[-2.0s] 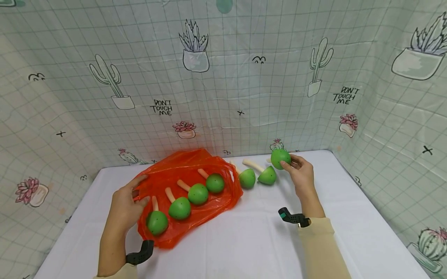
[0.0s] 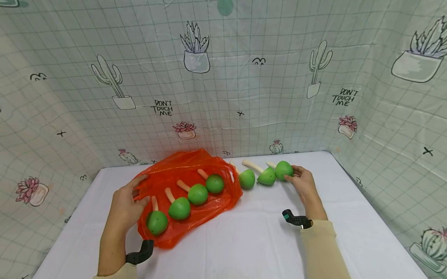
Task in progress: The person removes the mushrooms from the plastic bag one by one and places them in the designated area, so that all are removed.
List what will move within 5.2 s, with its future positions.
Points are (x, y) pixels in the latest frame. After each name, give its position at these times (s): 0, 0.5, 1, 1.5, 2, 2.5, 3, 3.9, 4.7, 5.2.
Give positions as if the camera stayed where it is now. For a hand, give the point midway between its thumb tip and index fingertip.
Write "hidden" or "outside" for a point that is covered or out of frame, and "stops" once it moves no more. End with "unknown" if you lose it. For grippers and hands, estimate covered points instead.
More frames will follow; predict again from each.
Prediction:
right hand: (289, 170) (289, 170) (290, 165) (291, 159) (276, 154) (253, 156) (235, 162) (210, 181) (202, 190) (199, 192)

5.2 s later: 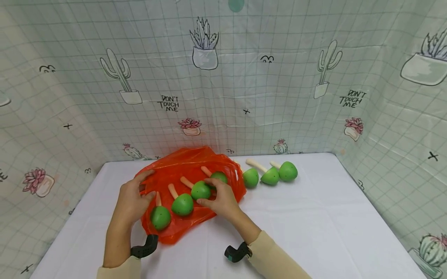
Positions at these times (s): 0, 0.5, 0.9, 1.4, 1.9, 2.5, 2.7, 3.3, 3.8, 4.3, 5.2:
green-capped toy mushroom: (200, 190) (200, 190) (200, 190) (199, 191) (199, 191) (202, 186) (203, 184) (205, 182) (210, 179) (219, 172) (261, 151)
right hand: (203, 189) (203, 188) (203, 189) (203, 189) (203, 189) (207, 182) (208, 180) (211, 178) (215, 175) (227, 168) (269, 149)

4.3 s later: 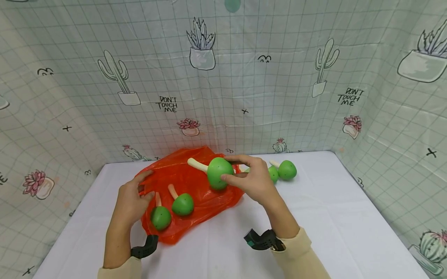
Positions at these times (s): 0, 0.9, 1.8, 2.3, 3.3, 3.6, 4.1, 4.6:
green-capped toy mushroom: (218, 172) (260, 151) (290, 152) (300, 157) (305, 166) (306, 168) stops
right hand: (225, 167) (267, 149) (298, 150) (309, 155) (313, 164) (313, 166) (311, 166) (310, 162)

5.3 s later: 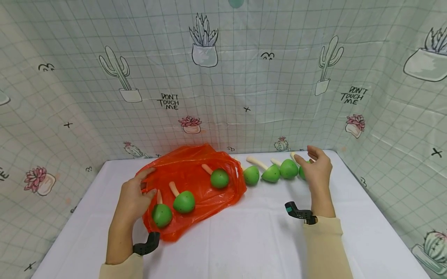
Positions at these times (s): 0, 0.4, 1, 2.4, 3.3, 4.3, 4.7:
right hand: (303, 150) (291, 148) (261, 151) (189, 189) (186, 199) stops

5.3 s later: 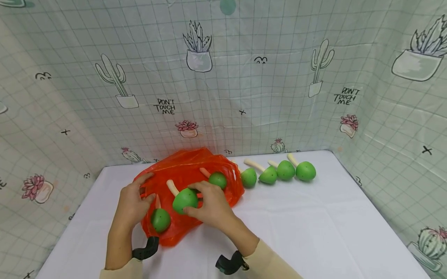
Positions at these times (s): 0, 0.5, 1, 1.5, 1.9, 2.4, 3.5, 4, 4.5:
green-capped toy mushroom: (184, 200) (191, 194) (202, 186) (228, 173) (247, 167) (260, 167) (264, 178) (264, 186) (263, 191)
right hand: (188, 197) (195, 190) (207, 182) (233, 169) (252, 164) (265, 164) (268, 177) (268, 186) (267, 193)

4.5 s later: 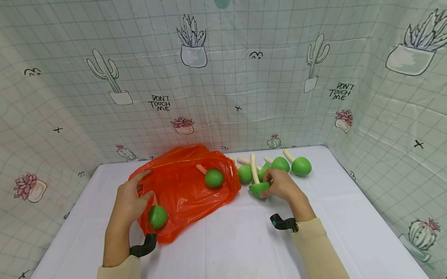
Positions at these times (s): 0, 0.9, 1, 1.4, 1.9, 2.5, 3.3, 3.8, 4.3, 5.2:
right hand: (264, 189) (264, 171) (263, 169) (256, 166) (235, 171) (218, 172) (172, 199) (158, 213) stops

